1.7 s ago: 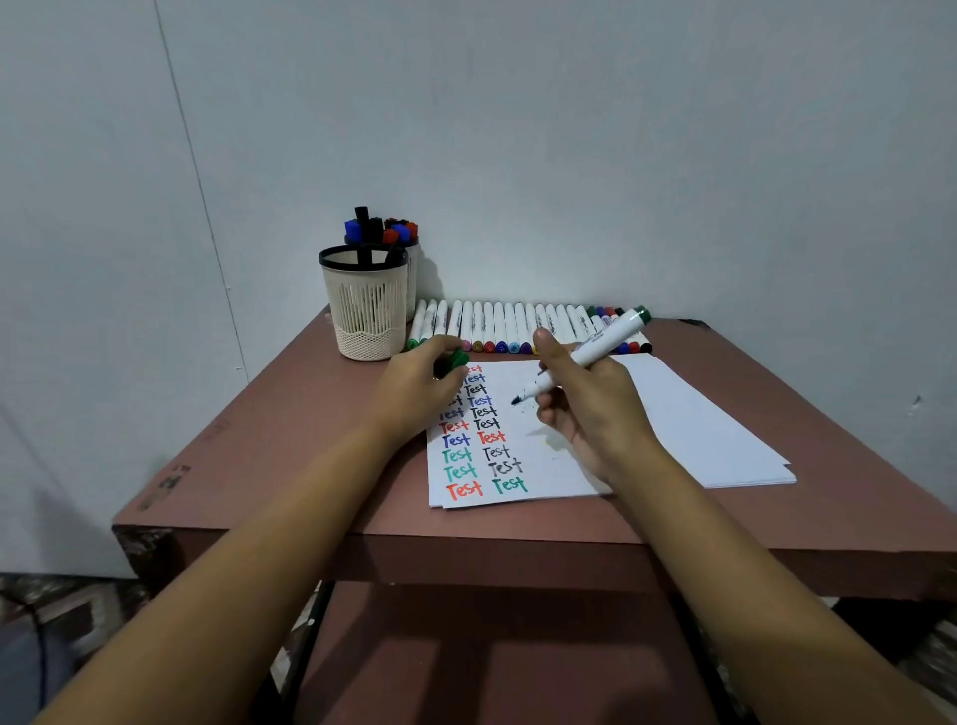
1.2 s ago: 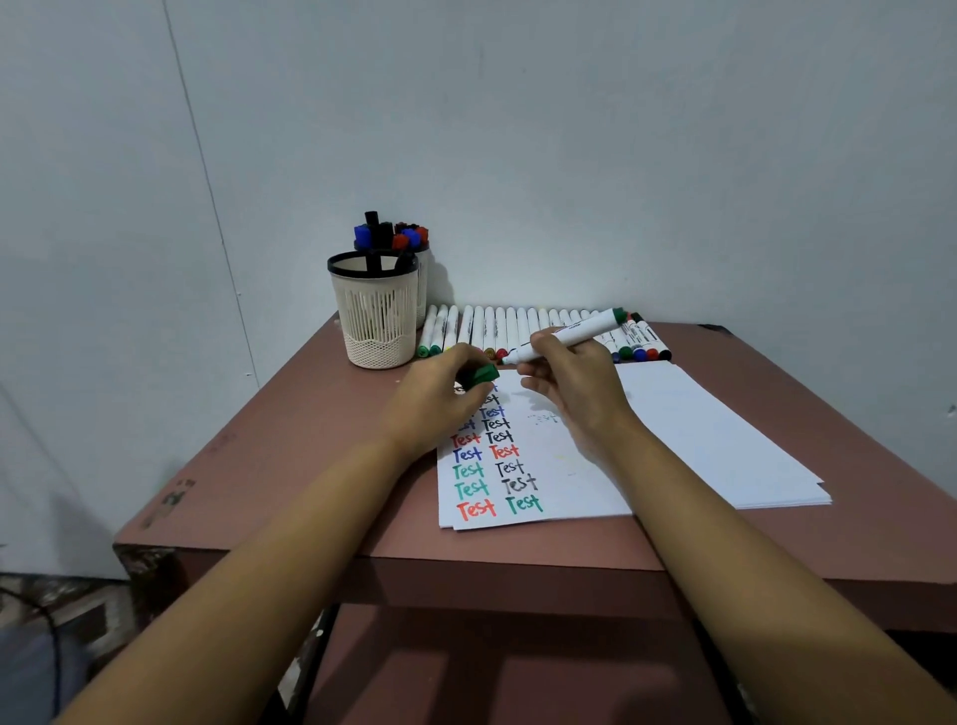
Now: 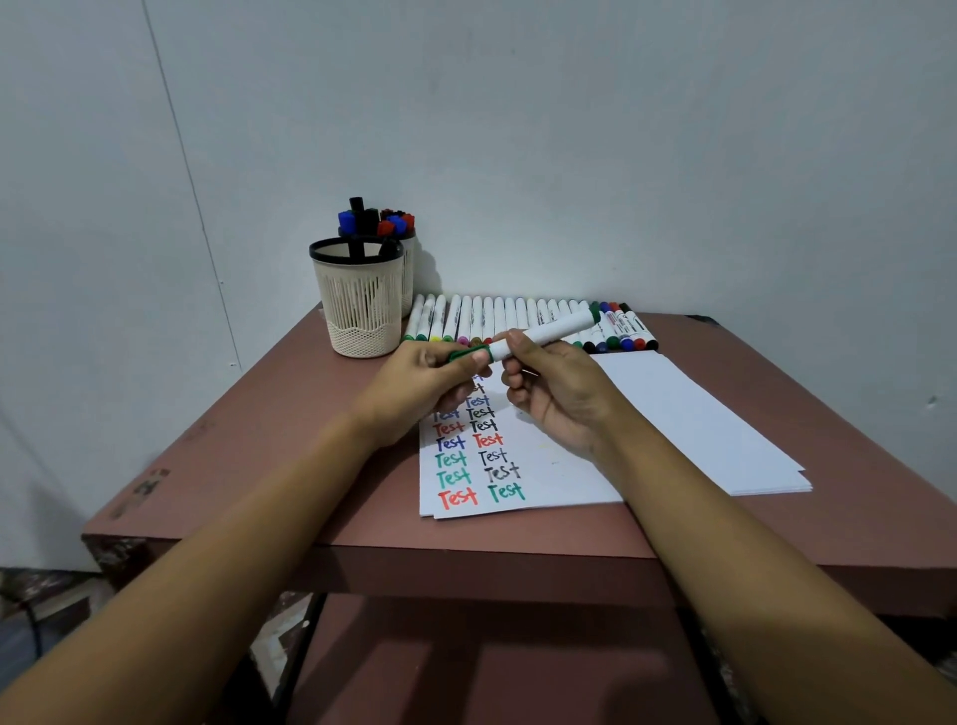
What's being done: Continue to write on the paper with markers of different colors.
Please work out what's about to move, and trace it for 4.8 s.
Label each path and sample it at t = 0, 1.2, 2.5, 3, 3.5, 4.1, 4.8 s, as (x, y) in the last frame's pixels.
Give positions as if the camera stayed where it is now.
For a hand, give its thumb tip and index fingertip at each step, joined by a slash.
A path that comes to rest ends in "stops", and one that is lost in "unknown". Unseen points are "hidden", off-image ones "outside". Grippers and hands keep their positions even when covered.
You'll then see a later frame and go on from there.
green whiteboard marker: (535, 335) (353, 183) (364, 254) stops
green marker cap: (468, 354) (315, 127) (364, 245) stops
black whiteboard marker: (639, 326) (639, 326) (639, 326) (639, 326) (641, 305) (501, 314) (511, 321)
black marker cap: (652, 344) (652, 344) (652, 344) hidden hidden hidden (458, 349)
left hand: (485, 355)/(489, 378) (329, 142)/(321, 127) (456, 363)/(455, 357) (455, 362)/(456, 355) (450, 354)/(450, 347) (456, 337)/(453, 319) (483, 340)/(474, 324)
right hand: (503, 334)/(492, 342) (497, 385)/(505, 381) (508, 376)/(511, 391) unknown

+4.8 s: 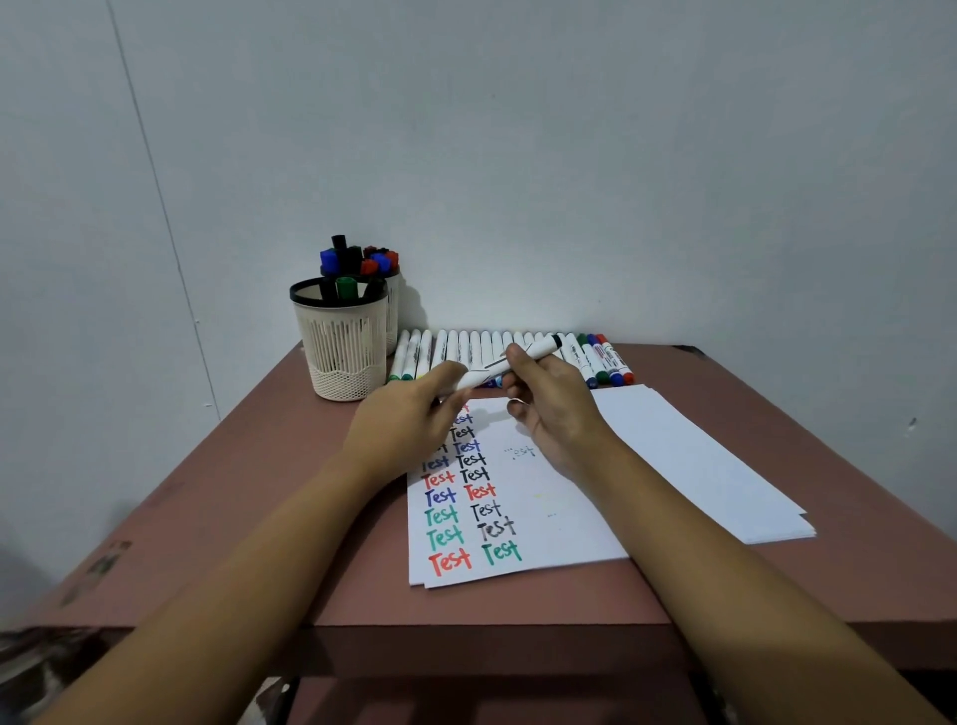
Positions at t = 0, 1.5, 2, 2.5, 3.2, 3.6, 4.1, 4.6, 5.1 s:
black whiteboard marker: (501, 366) (519, 361) (521, 360) (526, 357) (531, 357) (536, 357) (537, 356) (548, 338) (522, 341)
black marker cap: (446, 390) (400, 380) (401, 382) (401, 381) (402, 382) (401, 382) (401, 383) (426, 386) (445, 385)
left hand: (473, 384)/(463, 365) (412, 374)/(411, 353) (412, 374)/(413, 356) (415, 375)/(413, 356) (415, 375)/(414, 357) (415, 375)/(414, 357) (415, 376)/(416, 357) (439, 386)/(433, 365) (454, 386)/(450, 364)
right hand: (508, 347)/(503, 366) (488, 380)/(490, 386) (490, 378)/(494, 387) (495, 378)/(503, 383) (497, 375)/(507, 381) (504, 371)/(512, 379) (503, 369)/(512, 376) (510, 347)/(509, 349) (487, 346)/(487, 352)

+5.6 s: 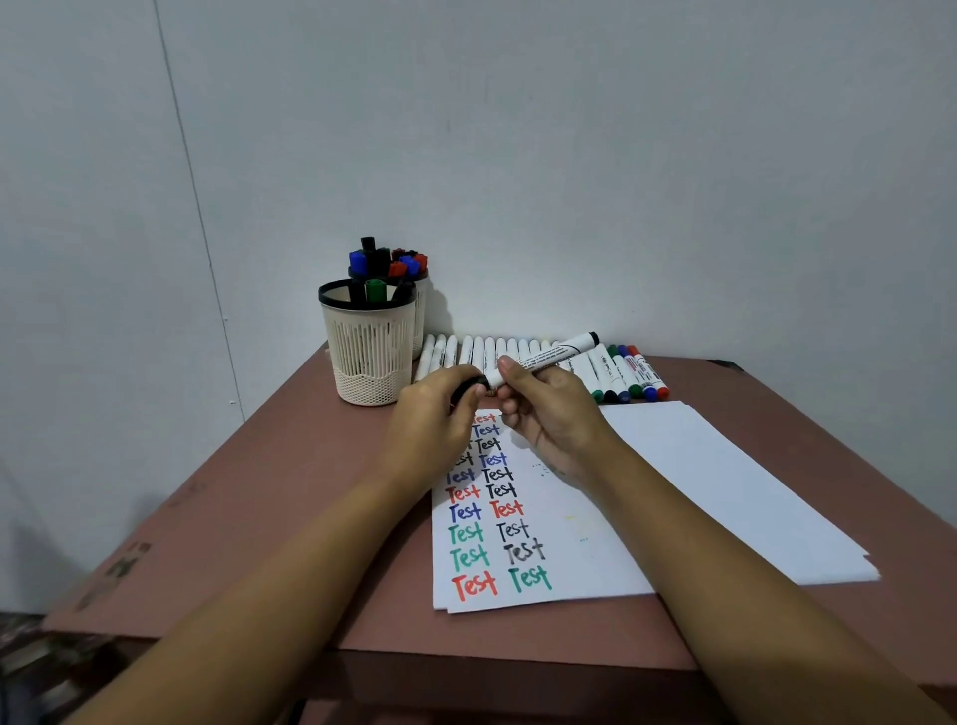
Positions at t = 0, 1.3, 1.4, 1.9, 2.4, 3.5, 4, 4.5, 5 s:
black whiteboard marker: (535, 362) (338, 231) (333, 258) (367, 275) (340, 293) stops
black marker cap: (468, 387) (307, 185) (316, 203) (365, 240) (338, 282) stops
red whiteboard marker: (648, 372) (648, 372) (648, 372) (648, 372) (648, 372) (661, 349) (548, 382) stops
red marker cap: (662, 393) (662, 393) (662, 393) (662, 393) (662, 393) (695, 359) hidden hidden hidden
left hand: (479, 380)/(482, 370) (305, 186)/(307, 158) (314, 209)/(319, 183) (357, 233)/(363, 215) (476, 413)/(475, 404) (472, 402)/(471, 375) (507, 406)/(507, 366) (519, 404)/(510, 394) (521, 394)/(514, 371)
right hand: (498, 359)/(497, 379) (522, 431)/(516, 416) (521, 432)/(515, 417) (523, 430)/(516, 416) (523, 429)/(517, 422) (690, 357)/(683, 358) (589, 358)/(595, 378) (535, 365)/(537, 396) (543, 355)/(539, 384)

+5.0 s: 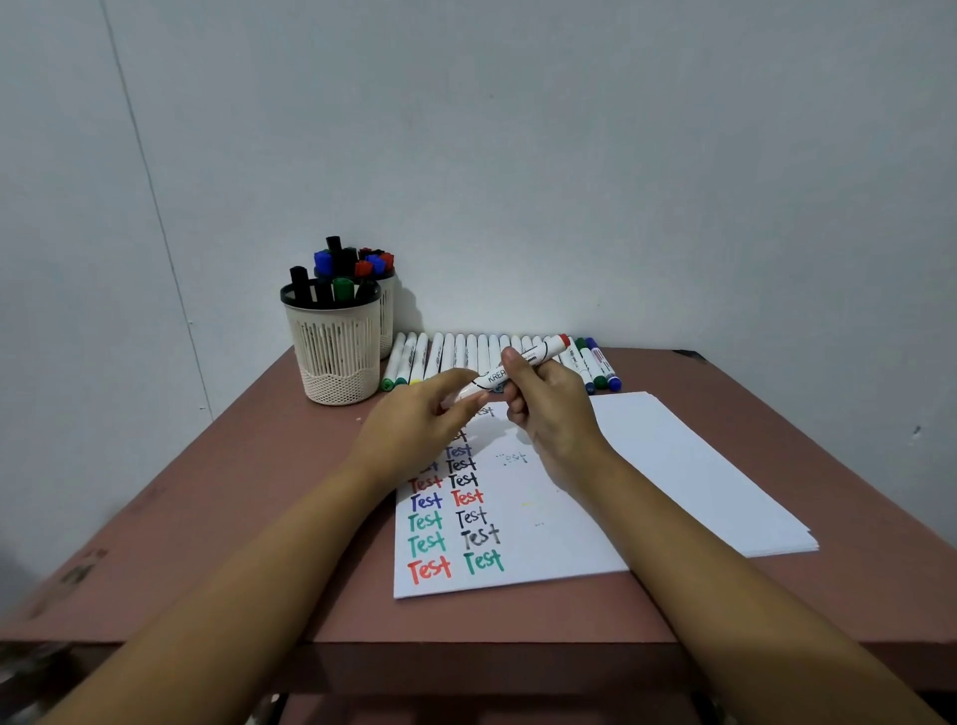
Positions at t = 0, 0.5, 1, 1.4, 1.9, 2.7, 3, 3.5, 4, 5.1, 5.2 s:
red whiteboard marker: (511, 369) (551, 369) (530, 381) (531, 380) (538, 379) (538, 380) (538, 379) (543, 374) (553, 373) (527, 370) (526, 369)
red marker cap: hidden hidden (402, 385) (405, 387) (406, 388) (406, 388) (406, 388) (406, 388) (419, 381) (458, 395) (459, 396)
left hand: (484, 388)/(478, 366) (388, 375)/(415, 370) (413, 383)/(410, 359) (416, 382)/(414, 361) (417, 384)/(415, 362) (424, 383)/(416, 361) (423, 383)/(417, 362) (424, 384)/(417, 362) (432, 378)/(420, 360) (475, 400)/(465, 370) (480, 398)/(472, 382)
right hand: (505, 349)/(502, 377) (514, 381)/(516, 371) (494, 394)/(494, 400) (495, 390)/(496, 399) (499, 390)/(502, 400) (498, 390)/(503, 401) (496, 390)/(504, 401) (505, 387)/(516, 399) (515, 380)/(508, 391) (490, 360)/(490, 388) (490, 362)/(489, 387)

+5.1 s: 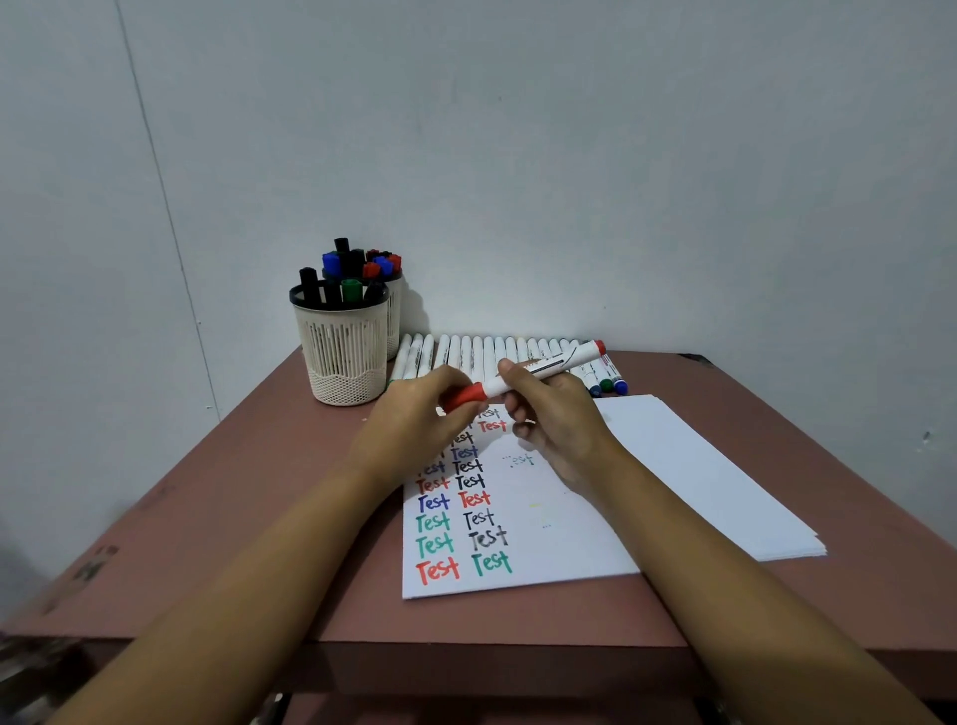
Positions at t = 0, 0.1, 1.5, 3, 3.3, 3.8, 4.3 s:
red whiteboard marker: (534, 372) (533, 372) (317, 205) (339, 295) stops
red marker cap: (465, 396) (466, 397) (281, 147) (338, 287) stops
blue whiteboard marker: (612, 371) (612, 371) (612, 371) (612, 371) (605, 360) (565, 338) (527, 383)
blue marker cap: hidden hidden hidden hidden hidden (516, 336) (465, 403)
left hand: (482, 402)/(472, 372) (487, 399)/(479, 384) (304, 165)/(286, 146) (465, 411)/(459, 391) (464, 412)/(459, 391) (456, 392)/(455, 360) (482, 410)/(476, 390)
right hand: (497, 362)/(498, 390) (497, 364)/(496, 389) (504, 420)/(509, 409) (622, 360)/(615, 367) (627, 374)/(631, 373) (605, 340)/(601, 341) (528, 354)/(527, 384)

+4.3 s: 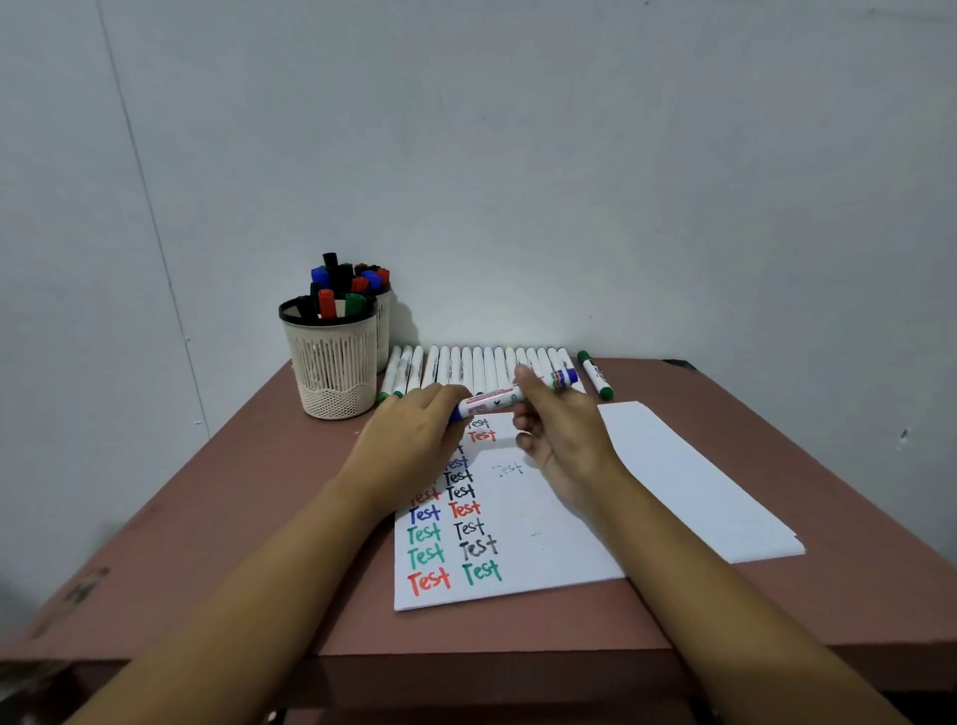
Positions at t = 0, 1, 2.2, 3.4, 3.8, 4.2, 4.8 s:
blue whiteboard marker: (511, 396) (546, 383) (531, 399) (542, 396) (543, 397) (549, 392) (555, 393)
blue marker cap: (455, 414) (421, 404) stops
left hand: (471, 421)/(465, 401) (448, 380)/(440, 371) (429, 400)/(420, 376) stops
right hand: (514, 366)/(514, 395) (553, 354)/(543, 370) (503, 408)/(500, 422) (511, 407)/(510, 426) (514, 405)/(509, 420) (519, 403)/(521, 416) (528, 398)/(529, 413)

